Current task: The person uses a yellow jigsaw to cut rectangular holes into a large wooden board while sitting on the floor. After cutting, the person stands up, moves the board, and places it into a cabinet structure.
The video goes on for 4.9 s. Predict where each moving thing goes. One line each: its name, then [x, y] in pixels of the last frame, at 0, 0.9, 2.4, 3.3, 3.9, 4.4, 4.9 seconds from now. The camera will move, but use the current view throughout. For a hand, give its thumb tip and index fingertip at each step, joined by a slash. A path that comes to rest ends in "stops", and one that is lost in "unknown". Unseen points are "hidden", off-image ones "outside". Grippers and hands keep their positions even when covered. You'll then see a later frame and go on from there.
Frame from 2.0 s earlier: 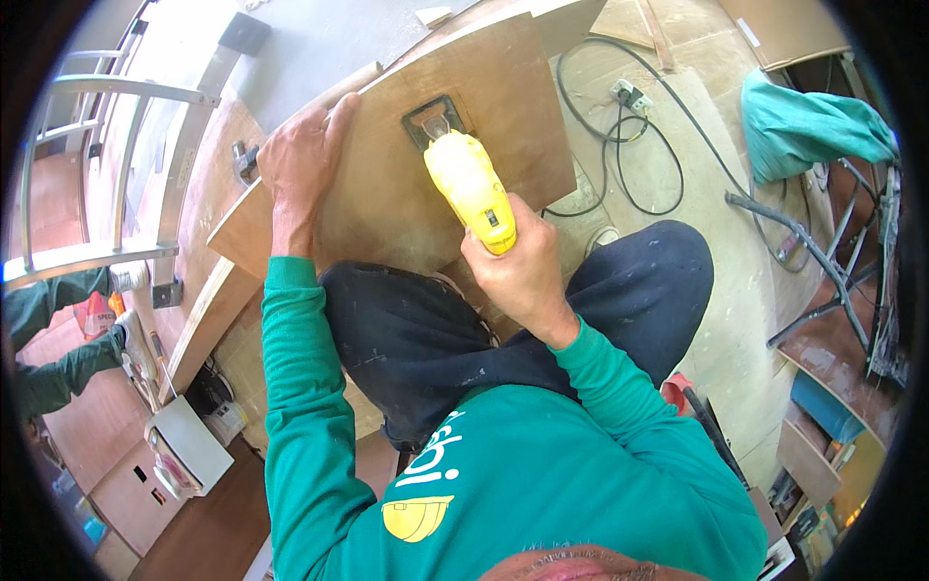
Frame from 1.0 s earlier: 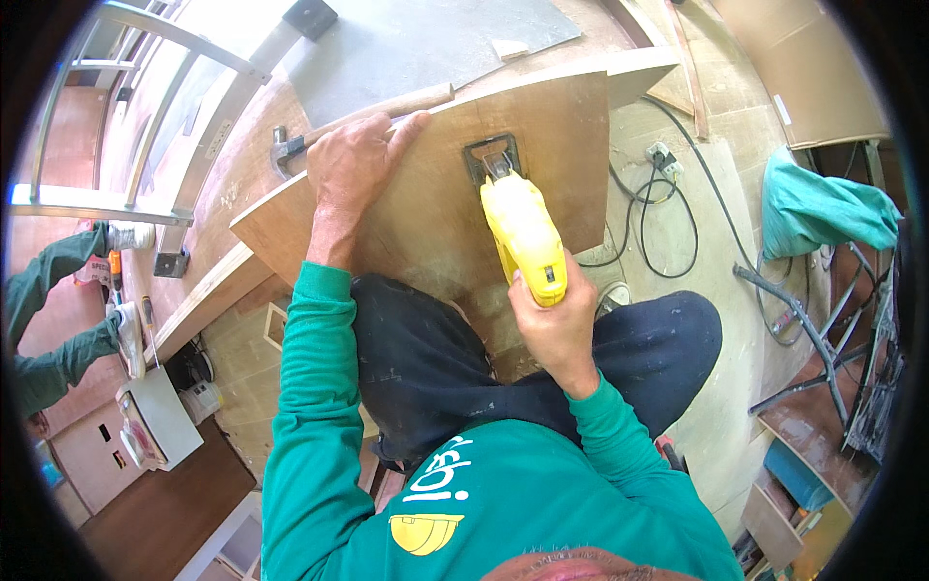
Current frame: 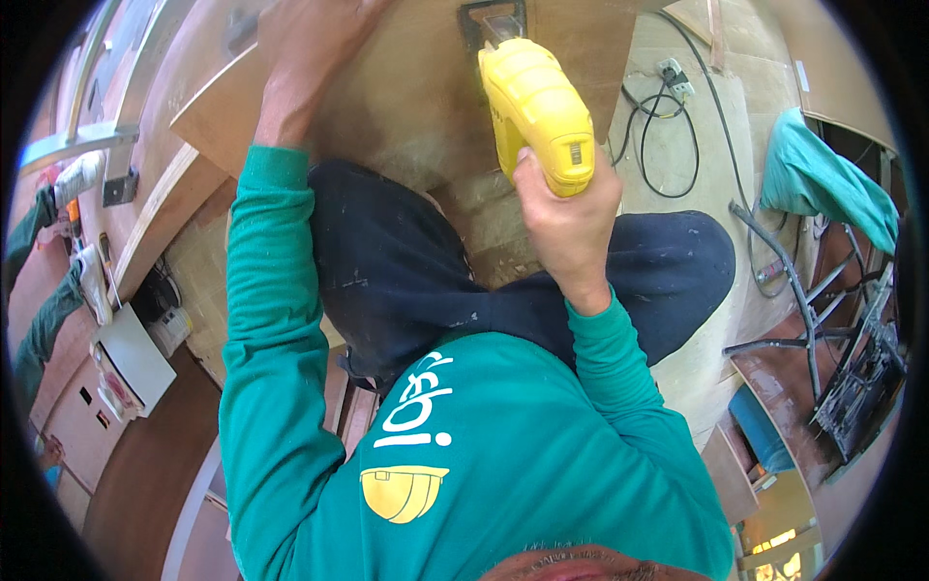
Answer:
yellow jigsaw: [533, 105] [528, 90] [528, 85] [530, 82] [529, 87] [526, 96] [527, 106]
large plywood board: [421, 80] [431, 71] [421, 64] [423, 62] [422, 64] [427, 67] [435, 64]
left hand: outside outside/[353, 7] stops

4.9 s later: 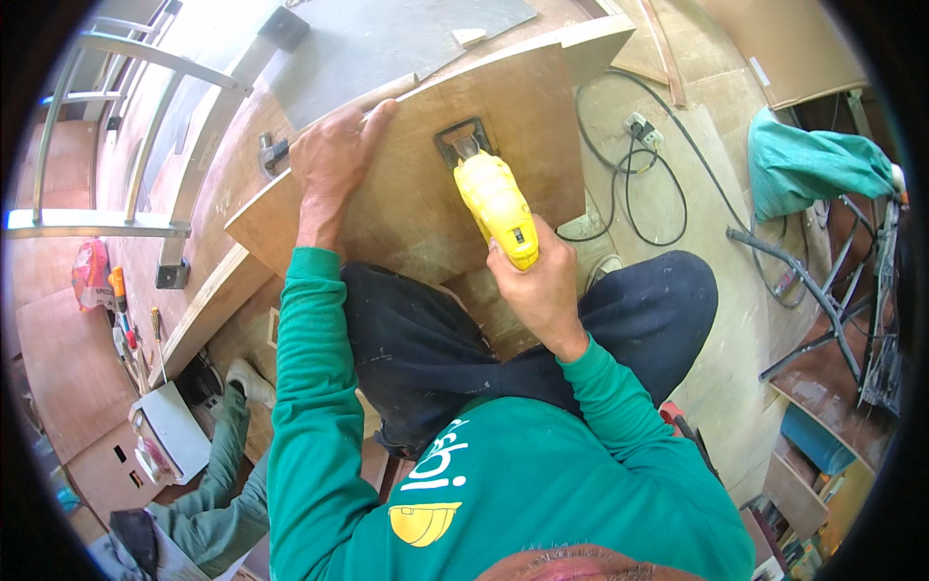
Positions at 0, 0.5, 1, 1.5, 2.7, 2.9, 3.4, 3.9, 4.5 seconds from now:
yellow jigsaw: [492, 199] [498, 213] [513, 221] [530, 222] [535, 214] [541, 218] [534, 211] stops
large plywood board: [424, 177] [431, 178] [428, 181] [425, 186] [405, 158] [419, 156] [414, 155] [416, 155] [408, 159]
left hand: [394, 109]/[354, 141] [390, 105]/[356, 132] [391, 105]/[358, 130] [391, 103]/[366, 111] [285, 17]/[260, 18] [269, 2]/[250, 33] [261, 6]/[254, 33] [254, 10]/[238, 27] [250, 13]/[233, 34]
right hand: [496, 246]/[511, 235] [502, 264]/[516, 249] [515, 265]/[530, 255] [534, 261]/[546, 251] [539, 251]/[549, 244] [542, 256]/[552, 248] [534, 247]/[540, 242] [532, 254]/[540, 246] [529, 254]/[540, 246]

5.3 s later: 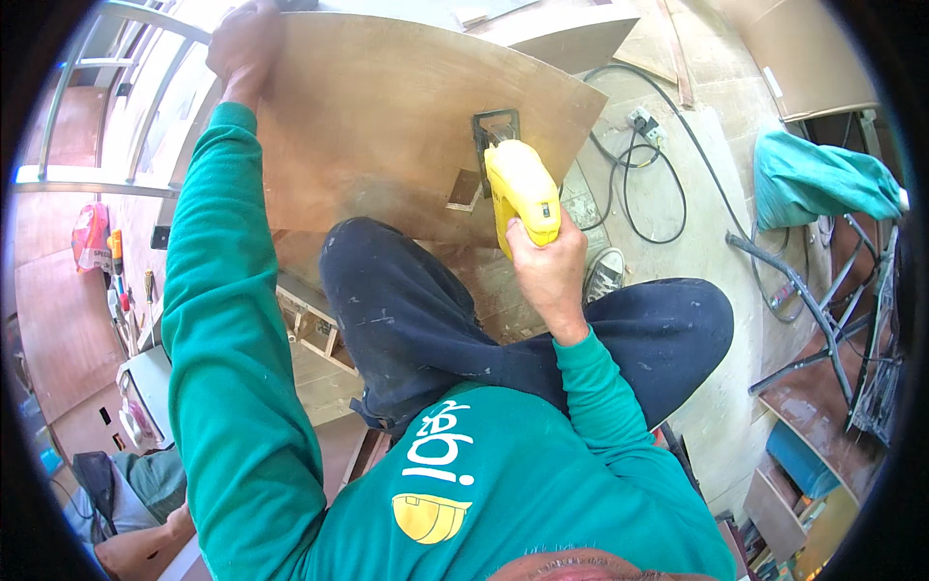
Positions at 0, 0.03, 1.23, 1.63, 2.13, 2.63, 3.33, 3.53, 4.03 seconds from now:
yellow jigsaw: [518, 183] [518, 182] [520, 174] [519, 172] [522, 172] [523, 167] [524, 161] stops
right hand: [515, 220]/[525, 211] [516, 220]/[525, 210] [517, 211]/[526, 203] [517, 208]/[525, 199] [517, 204]/[524, 192] [518, 198]/[525, 186] [518, 192]/[525, 180] [521, 190]/[527, 180] [521, 185]/[527, 172]

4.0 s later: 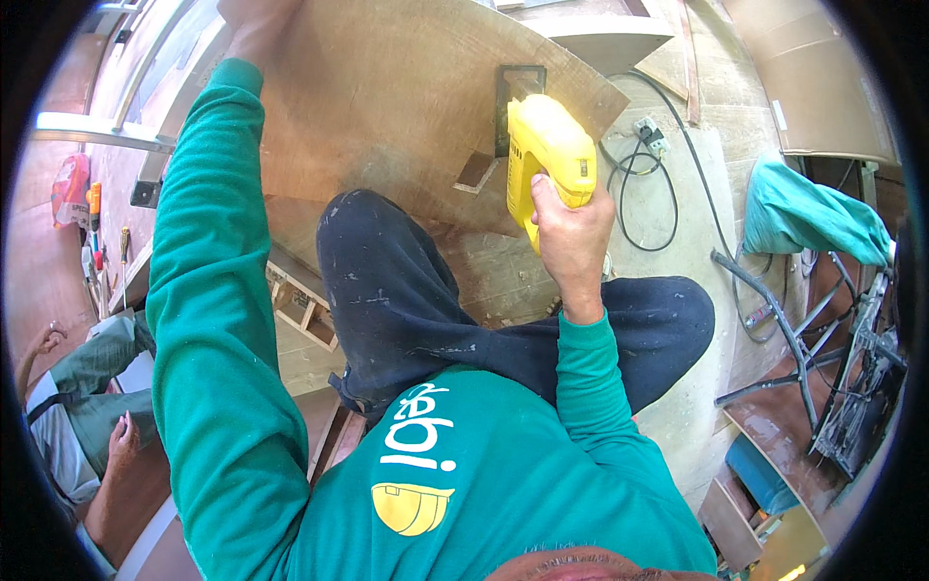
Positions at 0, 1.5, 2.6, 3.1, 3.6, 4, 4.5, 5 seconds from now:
right hand: [539, 181]/[545, 168] [542, 171]/[548, 161] [540, 177]/[546, 165] [531, 198]/[537, 186] [531, 189]/[537, 182] [532, 186]/[537, 178] [533, 182]/[540, 172] [536, 179]/[540, 169]

